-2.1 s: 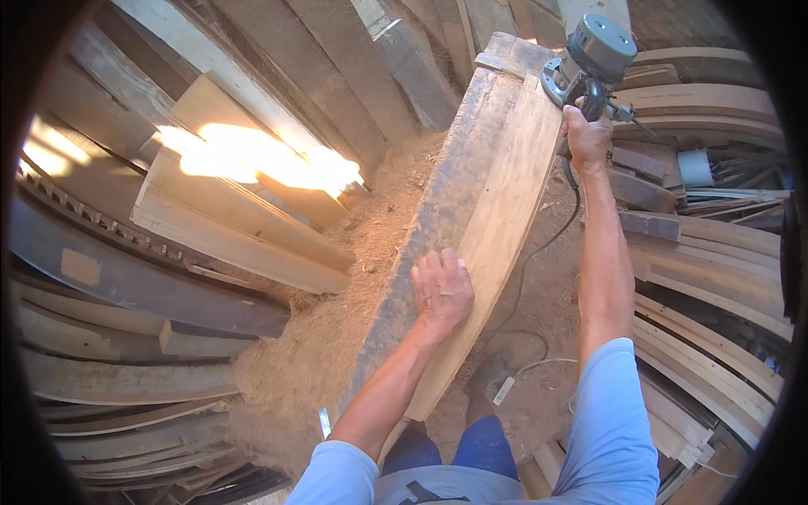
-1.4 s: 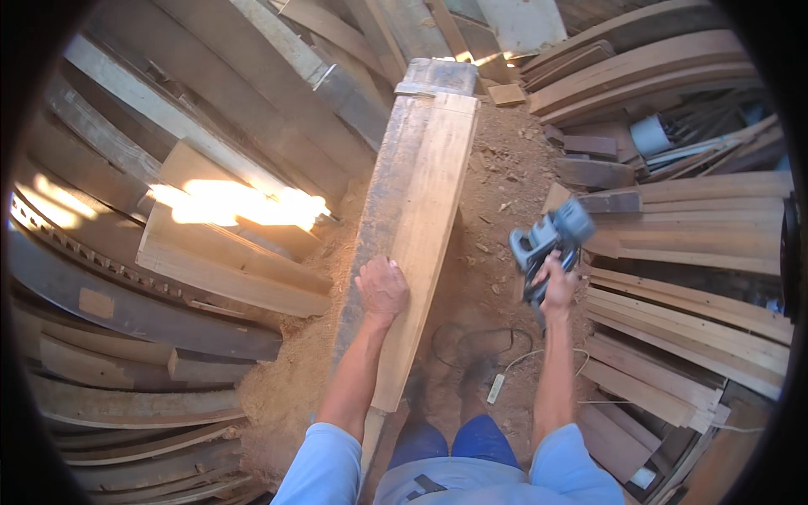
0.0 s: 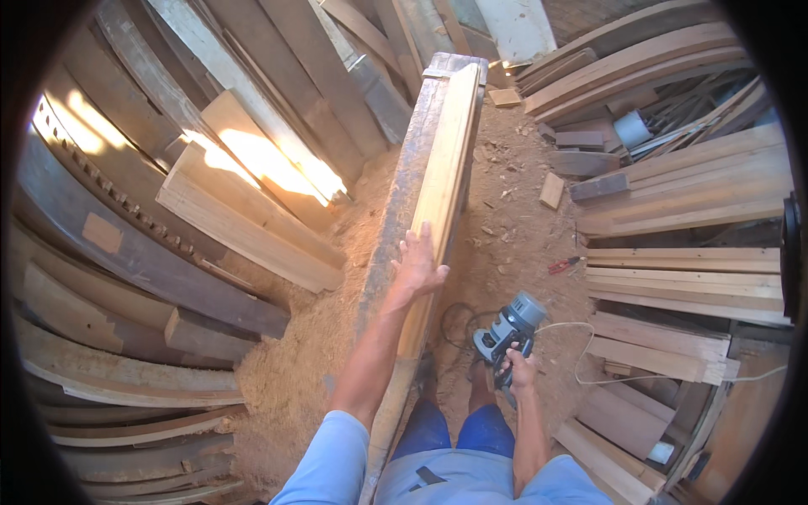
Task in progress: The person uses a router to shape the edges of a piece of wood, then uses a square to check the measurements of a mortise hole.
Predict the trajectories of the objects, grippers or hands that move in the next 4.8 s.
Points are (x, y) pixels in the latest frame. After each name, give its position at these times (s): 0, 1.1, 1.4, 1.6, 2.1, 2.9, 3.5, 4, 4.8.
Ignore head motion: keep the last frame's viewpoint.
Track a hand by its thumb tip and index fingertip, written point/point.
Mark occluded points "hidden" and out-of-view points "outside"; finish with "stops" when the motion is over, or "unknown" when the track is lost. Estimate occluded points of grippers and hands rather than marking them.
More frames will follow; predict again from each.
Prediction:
grey electric router: (509, 333) (482, 364) (454, 371) (440, 377) (443, 355) (467, 275) (486, 200) (498, 133) (506, 58)
long light wooden board with grooved edges: (437, 196) (445, 220) (441, 219) (445, 218) (443, 224) (441, 216) (444, 203) (450, 183) (455, 166)
left hand: (446, 269)/(424, 223) (432, 278)/(405, 252) (421, 271)/(403, 251) (419, 270)/(408, 251) (406, 265)/(408, 258) (413, 265)/(410, 256) (430, 210)/(425, 223) (435, 207)/(424, 215) (432, 215)/(420, 221)
right hand: (509, 351)/(514, 346) (462, 433)/(472, 417) (421, 437)/(434, 423) (392, 429)/(404, 424) (396, 407)/(404, 407) (420, 342)/(430, 336) (445, 267)/(455, 257) (467, 188)/(474, 180) (495, 82)/(497, 81)

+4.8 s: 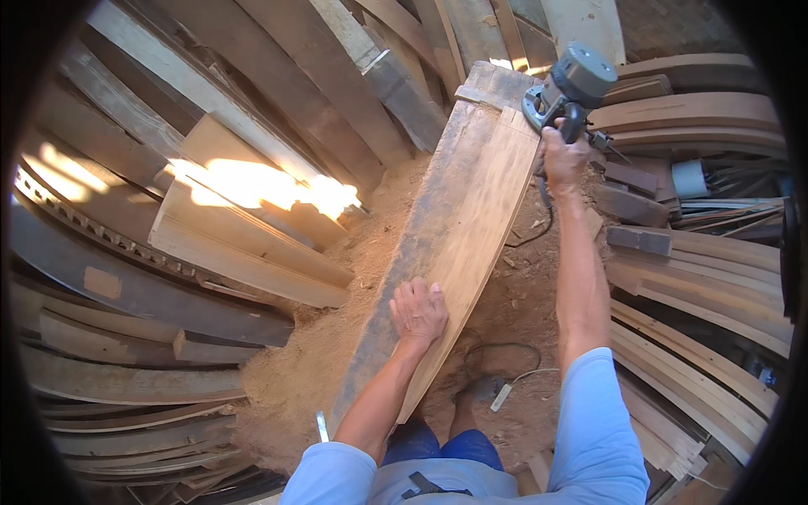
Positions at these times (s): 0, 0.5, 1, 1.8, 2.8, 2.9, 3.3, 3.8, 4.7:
grey electric router: (571, 88) (576, 244) (540, 297) (529, 324) stops
long light wooden board with grooved edges: (473, 246) (473, 248) (469, 273) (461, 278) (410, 342) (404, 346) (404, 346) (404, 346) (417, 316)
steel try square with black handle: (322, 427) (322, 427) (322, 427) (322, 427) (322, 427) (322, 427) (322, 427) (287, 462) (454, 472)
left hand: (438, 288)/(424, 289) (431, 285)/(418, 289) (421, 284)/(411, 293) (450, 292)/(417, 259) (375, 394)/(374, 374) (346, 408)/(343, 392) (315, 447)/(293, 436) (314, 410)/(318, 411) (376, 400)/(377, 380)
right hand: (550, 128)/(554, 127) (589, 231)/(588, 238) (558, 294)/(555, 296) (517, 353)/(518, 350) (478, 409)/(479, 405) (476, 408)/(476, 404) (466, 417)/(467, 414) (426, 436)/(431, 422) (439, 434)/(444, 431)

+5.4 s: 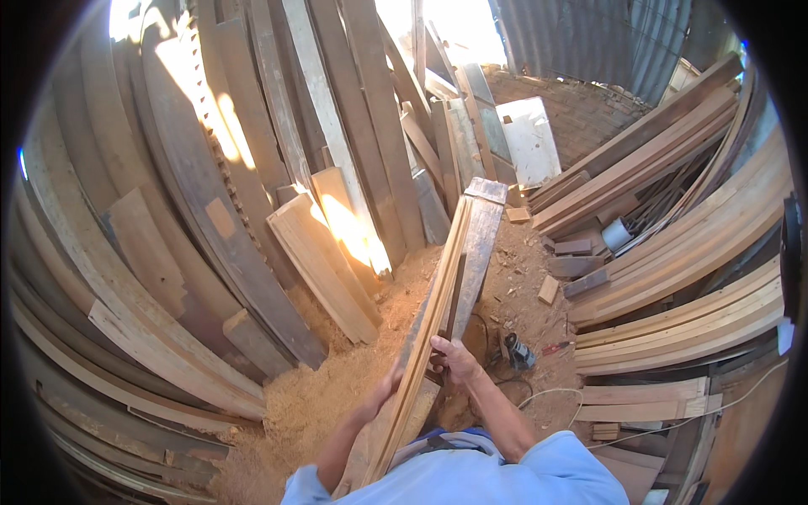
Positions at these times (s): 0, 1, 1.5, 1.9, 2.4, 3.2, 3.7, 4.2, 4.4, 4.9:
long light wooden board with grooved edges: (425, 331) (425, 339) (409, 348) (407, 351) (407, 362) (389, 378) stops
steel try square with black handle: (453, 309) (529, 371) (500, 369) (494, 365) (488, 368) (457, 373) stops
left hand: (393, 382)/(403, 361) (388, 391)/(394, 367) (380, 393)/(385, 375) (380, 393)/(384, 375) (382, 398)/(381, 391) (370, 417)/(371, 417) stops
right hand: (435, 338)/(425, 340) (559, 389)/(557, 364) (528, 381)/(522, 363) (522, 375)/(515, 359) (514, 378)/(508, 366) (481, 381)/(477, 374) stops

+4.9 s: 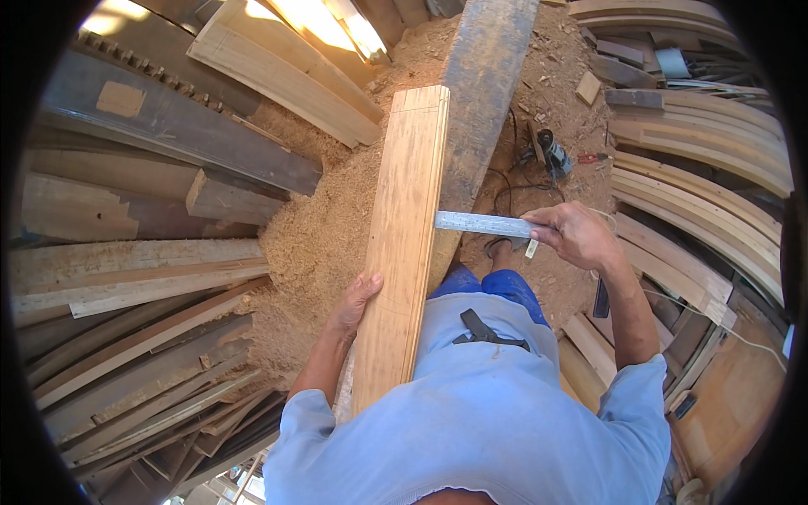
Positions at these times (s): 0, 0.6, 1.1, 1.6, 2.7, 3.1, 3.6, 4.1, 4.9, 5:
long light wooden board with grooved edges: (403, 240) (406, 240) (412, 231) (420, 233) (537, 256) (577, 265) hidden hidden hidden hidden
steel try square with black handle: (508, 227) (507, 227) (511, 224) (519, 227) (510, 357) (463, 423) (420, 418) (441, 440) outside outside
short wood piece with green and red marks: hidden hidden hidden hidden (516, 410) (516, 410) (516, 410) (515, 411) (431, 503) (432, 504)
left hand: (379, 276)/(387, 267) (380, 275)/(389, 269) (385, 271)/(398, 266) (388, 264)/(400, 259) (466, 207)/(475, 164) (523, 378)/(533, 370) (515, 436)/(528, 436) (513, 426)/(515, 425) (468, 503)/(463, 497) (467, 502)/(462, 497)
right hand: (534, 234)/(527, 221) (532, 234)/(524, 221) (537, 229)/(528, 219) (545, 234)/(537, 221) (504, 361)/(503, 359) (458, 422)/(452, 419) (420, 417)/(413, 414) (444, 441)/(438, 437) outside outside

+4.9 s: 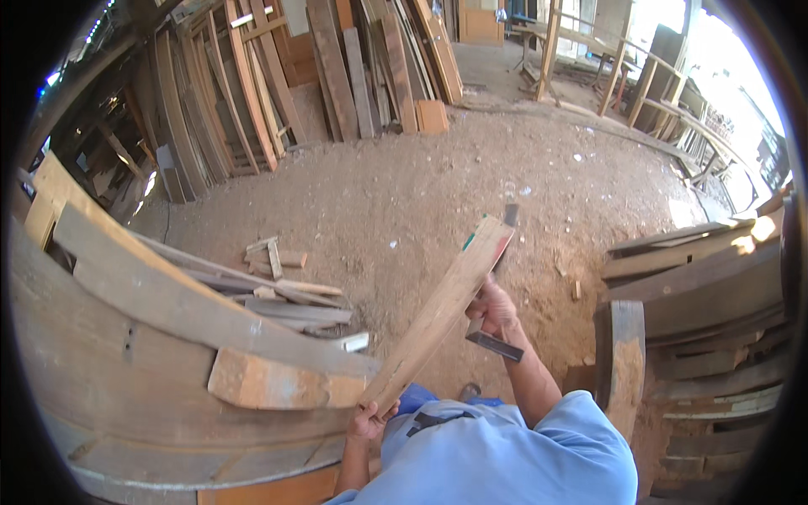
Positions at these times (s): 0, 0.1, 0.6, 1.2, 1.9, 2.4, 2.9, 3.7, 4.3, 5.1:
steel try square with black handle: (492, 280) (479, 248) (418, 167) (347, 112) (362, 136) (285, 128) (248, 157) (182, 172) (189, 187) (161, 194)
short wood piece with green and red marks: (438, 313) (428, 293) (403, 207) (310, 179) (255, 170) (223, 186) (200, 183) (168, 218) (153, 236) hidden
left hand: (372, 403)/(385, 391) (371, 382)/(382, 371) (386, 225)/(374, 210) (296, 163)/(285, 161) (256, 157)/(243, 159) (224, 172)/(212, 177) (197, 168)/(190, 172) (188, 206)/(186, 215) (148, 225)/(144, 233) (135, 231)/(134, 236)
right hand: (489, 276)/(475, 282) (466, 250)/(461, 259) (402, 180)/(400, 185) (338, 120)/(341, 131) (354, 150)/(360, 151) (283, 142)/(287, 141) (251, 157)/(256, 155) (183, 171)/(185, 173) (189, 188)/(192, 187) (163, 194)/(164, 193)

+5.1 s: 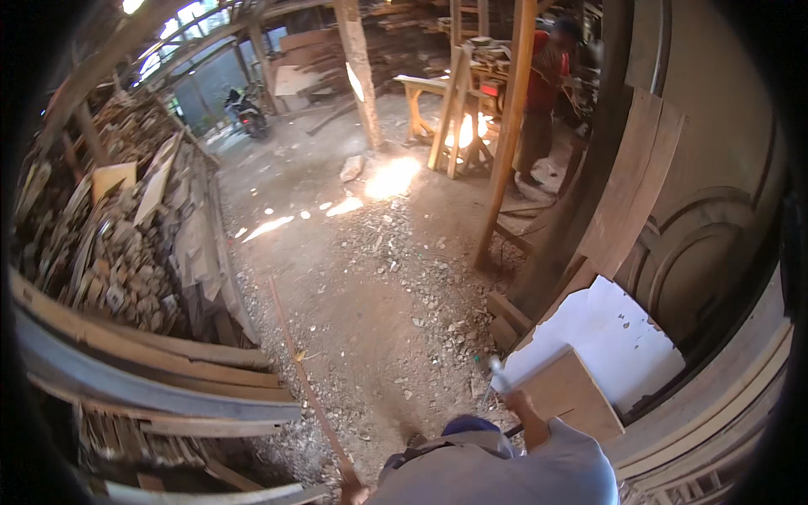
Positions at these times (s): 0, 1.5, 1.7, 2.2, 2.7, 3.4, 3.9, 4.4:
steel try square with black handle: (500, 379) (465, 165) (480, 161) (509, 149) (521, 133) (521, 132) (507, 163) (503, 161)
short wood piece with green and red marks: hidden (441, 137) (466, 130) (506, 125) (529, 117) (537, 117) (527, 141) (519, 136)
left hand: (372, 472)/(355, 470) (431, 110)/(441, 111) (459, 102)/(466, 104) (510, 102)/(516, 105) (548, 103)/(554, 106) (558, 103)/(565, 109) (549, 123)/(552, 128) (540, 116)/(544, 122)
right hand: (510, 400)/(514, 396) (455, 171)/(456, 178) (468, 166)/(470, 172) (497, 150)/(499, 156) (507, 130)/(507, 136) (508, 128)/(506, 133) (491, 158)/(493, 163) (487, 156)/(489, 163)

